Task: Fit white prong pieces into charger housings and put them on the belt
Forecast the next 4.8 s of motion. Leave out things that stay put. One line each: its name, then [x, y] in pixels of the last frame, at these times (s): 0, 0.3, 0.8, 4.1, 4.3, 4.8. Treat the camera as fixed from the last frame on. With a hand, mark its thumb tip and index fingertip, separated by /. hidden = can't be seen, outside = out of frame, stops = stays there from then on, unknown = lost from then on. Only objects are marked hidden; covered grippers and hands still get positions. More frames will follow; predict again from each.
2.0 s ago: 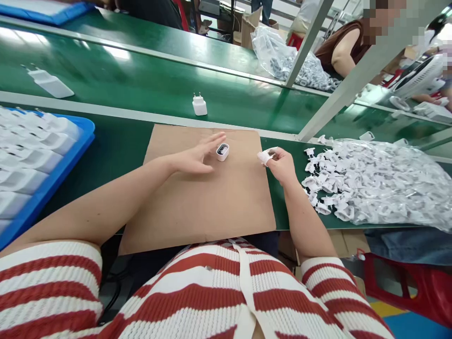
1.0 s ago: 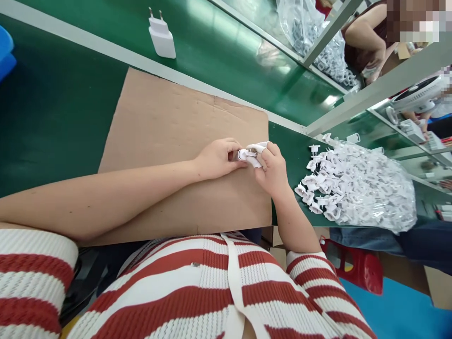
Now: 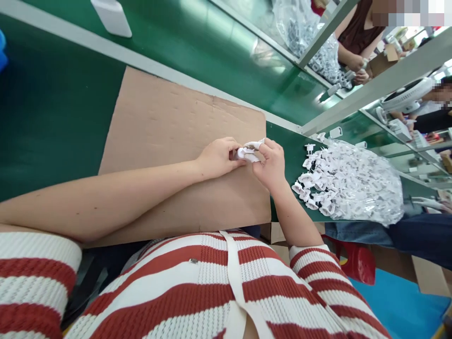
white charger housing: [238, 153] [243, 151] [245, 155] [254, 151] [254, 150] [242, 136]
white prong piece: [244, 152] [269, 155] [275, 168] [269, 151] [268, 150] [256, 136]
left hand: [249, 162]/[244, 157] [247, 160]/[246, 150] [246, 160]/[239, 152] [244, 158]/[238, 154] [245, 159]/[240, 153] [239, 142]/[234, 133]
right hand: [255, 155]/[249, 149] [249, 159]/[253, 142] [309, 196]/[317, 196] [310, 139]/[313, 139] [309, 151]/[308, 149] [297, 136]/[297, 128]

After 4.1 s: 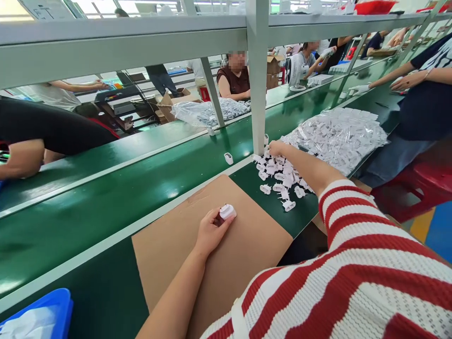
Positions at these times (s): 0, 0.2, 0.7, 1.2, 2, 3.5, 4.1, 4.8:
white charger housing: [225, 214] [224, 215] [203, 230] [152, 204] [37, 281] stops
white prong piece: [227, 210] [226, 211] [205, 226] [152, 200] [20, 284] stops
white charger housing: [229, 158] [229, 158] [229, 158] [229, 158] [197, 179] [194, 254] [192, 250] [155, 235]
white prong piece: hidden hidden [252, 157] [220, 203] [220, 203] [172, 274] [194, 241] [152, 230]
left hand: [234, 216]/[230, 215] [234, 215]/[230, 214] [221, 210]/[216, 206] [166, 197]/[159, 198] [203, 179]/[200, 173] [231, 228]/[229, 226] [222, 222]/[218, 214] [172, 181]/[152, 182]
right hand: [265, 152]/[268, 149] [272, 158]/[271, 158] [254, 162]/[249, 158] [224, 197]/[220, 193] [224, 197]/[224, 192] [224, 222]/[216, 224] [247, 224]/[233, 215] [244, 204]/[242, 195]

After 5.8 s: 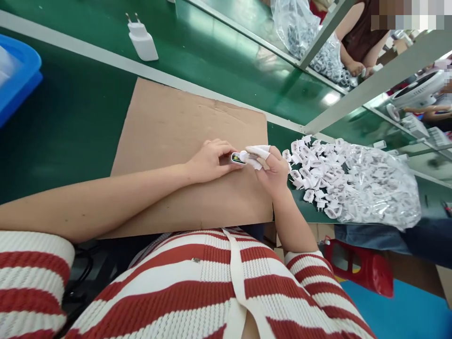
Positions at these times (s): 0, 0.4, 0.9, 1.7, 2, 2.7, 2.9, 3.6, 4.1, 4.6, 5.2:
white charger housing: [237, 158] [236, 161] [237, 161] [201, 65] [182, 58] stops
white prong piece: [244, 156] [241, 158] [243, 158] [204, 63] [178, 46] stops
left hand: [243, 167]/[239, 160] [243, 166]/[239, 160] [242, 166]/[239, 160] [222, 77]/[212, 74] [217, 74]/[193, 52] [246, 158]/[248, 155] [247, 159]/[250, 155] [245, 157]/[246, 153] [245, 156]/[239, 150] [244, 159]/[243, 156] [244, 160]/[245, 157]
right hand: [251, 158]/[245, 149] [243, 158]/[239, 148] [245, 156]/[238, 151] [236, 147]/[252, 131] [234, 147]/[249, 132] [242, 154]/[246, 133] [241, 154]/[245, 135] [241, 153]/[245, 138] [245, 154]/[243, 142] [244, 157]/[240, 147] [242, 157]/[238, 149]

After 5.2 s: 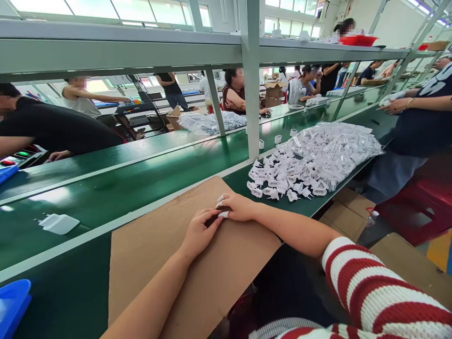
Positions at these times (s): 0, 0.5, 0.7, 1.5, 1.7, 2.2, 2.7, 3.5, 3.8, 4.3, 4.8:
white charger housing: [261, 144] [261, 144] [261, 144] [261, 144] [261, 144] [261, 144] [261, 144] [261, 144] [261, 144] [261, 144] [196, 171]
white prong piece: hidden hidden hidden hidden hidden hidden hidden hidden hidden [247, 184] [230, 187]
left hand: [222, 216]/[224, 213] [224, 217]/[223, 215] [224, 217]/[224, 215] [224, 218]/[223, 216] [224, 218]/[224, 216] [225, 218]/[224, 217] [225, 218]/[225, 217] [225, 219]/[224, 218] [224, 218]/[224, 219] [215, 199]/[206, 192] [200, 175]/[197, 174]
right hand: [223, 215]/[216, 212] [224, 216]/[216, 212] [224, 215]/[216, 212] [227, 216]/[217, 213] [227, 217]/[218, 213] [227, 216]/[217, 213] [226, 216]/[217, 212] [227, 217]/[218, 211] [241, 188]/[238, 176] [253, 187]/[246, 184] [232, 188]/[234, 185]

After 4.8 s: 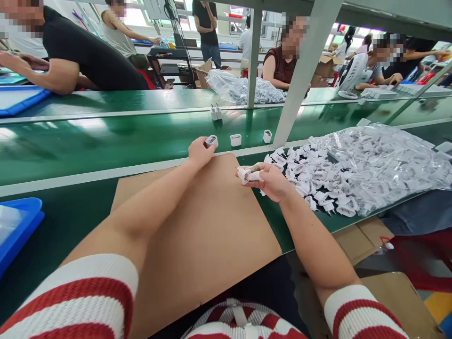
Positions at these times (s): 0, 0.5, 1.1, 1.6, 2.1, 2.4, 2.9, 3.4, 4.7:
white charger housing: [211, 142] [174, 220] [171, 219] [164, 224] [160, 226] [158, 228] [151, 231] [82, 175] [33, 175]
white prong piece: [243, 174] [200, 213] [193, 224] [128, 234] [134, 235] [147, 230] [150, 228] [94, 165] [15, 170]
white prong piece: hidden hidden hidden hidden hidden hidden hidden [267, 191] [234, 189]
left hand: [214, 147]/[212, 144] [221, 216]/[216, 195] [217, 212]/[216, 204] [217, 213]/[218, 206] [217, 213]/[216, 210] [218, 214]/[217, 208] [219, 211]/[216, 208] [160, 164]/[154, 160] [159, 145]/[160, 143]
right hand: [245, 177]/[248, 173] [227, 205]/[230, 200] [228, 218]/[225, 208] [214, 205]/[210, 202] [218, 203]/[211, 203] [221, 205]/[219, 208] [225, 202]/[220, 204] [266, 193]/[258, 177] [228, 199]/[230, 181]

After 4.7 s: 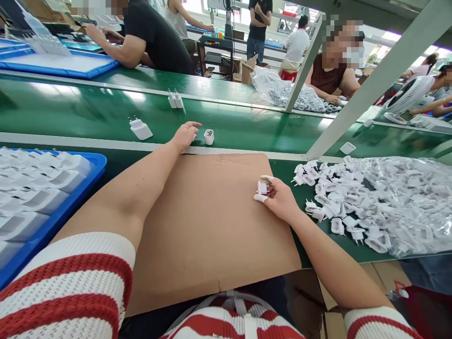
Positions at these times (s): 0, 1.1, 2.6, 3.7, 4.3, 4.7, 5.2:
white charger housing: hidden [245, 218] [221, 215] [228, 215] [202, 138] [197, 137] [197, 137]
white prong piece: [263, 188] [264, 197] [230, 209] [233, 210] [200, 132] [195, 132] [195, 132]
white charger housing: [347, 148] [347, 148] [347, 148] [347, 148] [347, 148] [347, 148] [270, 139]
white prong piece: hidden hidden hidden hidden [296, 178] [289, 177] [286, 172]
left hand: [201, 130]/[201, 128] [253, 214]/[256, 195] [246, 215]/[243, 209] [247, 215]/[242, 208] [217, 138]/[198, 134] [262, 147]/[255, 127] [259, 139]/[253, 130]
right hand: [256, 196]/[260, 180] [266, 190]/[262, 194] [249, 202]/[246, 198] [251, 202]/[245, 192] [298, 182]/[295, 170] [287, 180]/[283, 172] [284, 168]/[282, 167]

